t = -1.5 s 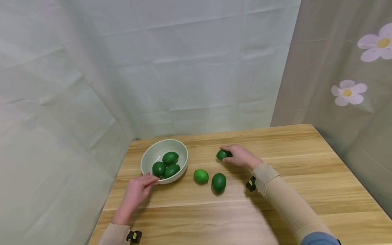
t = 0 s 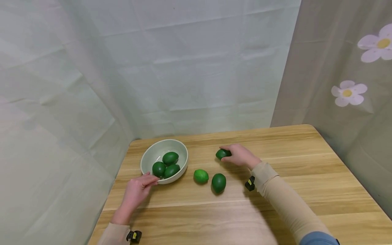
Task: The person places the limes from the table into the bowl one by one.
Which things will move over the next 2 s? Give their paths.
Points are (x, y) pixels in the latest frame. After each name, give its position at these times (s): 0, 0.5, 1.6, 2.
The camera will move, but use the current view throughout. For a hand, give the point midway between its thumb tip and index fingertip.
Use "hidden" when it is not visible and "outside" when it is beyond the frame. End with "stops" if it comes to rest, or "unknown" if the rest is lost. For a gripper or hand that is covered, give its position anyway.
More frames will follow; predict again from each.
dark green lime: (222, 154) (221, 152) (209, 150) (208, 150)
right hand: (214, 154) (212, 152) (200, 149) (198, 149)

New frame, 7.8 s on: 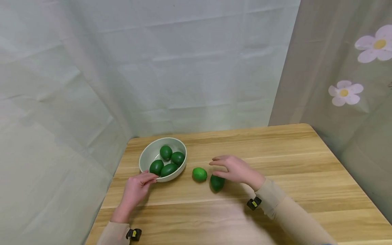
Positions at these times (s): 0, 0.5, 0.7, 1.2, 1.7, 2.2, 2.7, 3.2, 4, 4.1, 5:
dark green lime: (217, 182) (217, 182) (217, 182) (217, 182) (217, 182) (217, 182) (218, 182) (216, 179) (210, 170) (209, 168) (200, 163)

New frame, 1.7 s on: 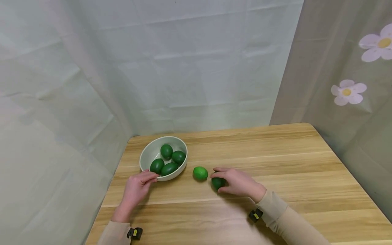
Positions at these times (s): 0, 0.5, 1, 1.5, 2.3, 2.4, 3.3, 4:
dark green lime: (218, 182) (218, 181) (219, 181) (217, 179) (211, 169) (210, 168) (201, 163) (194, 160)
right hand: (208, 185) (207, 185) (208, 184) (207, 182) (200, 173) (199, 172) (189, 168) (183, 163)

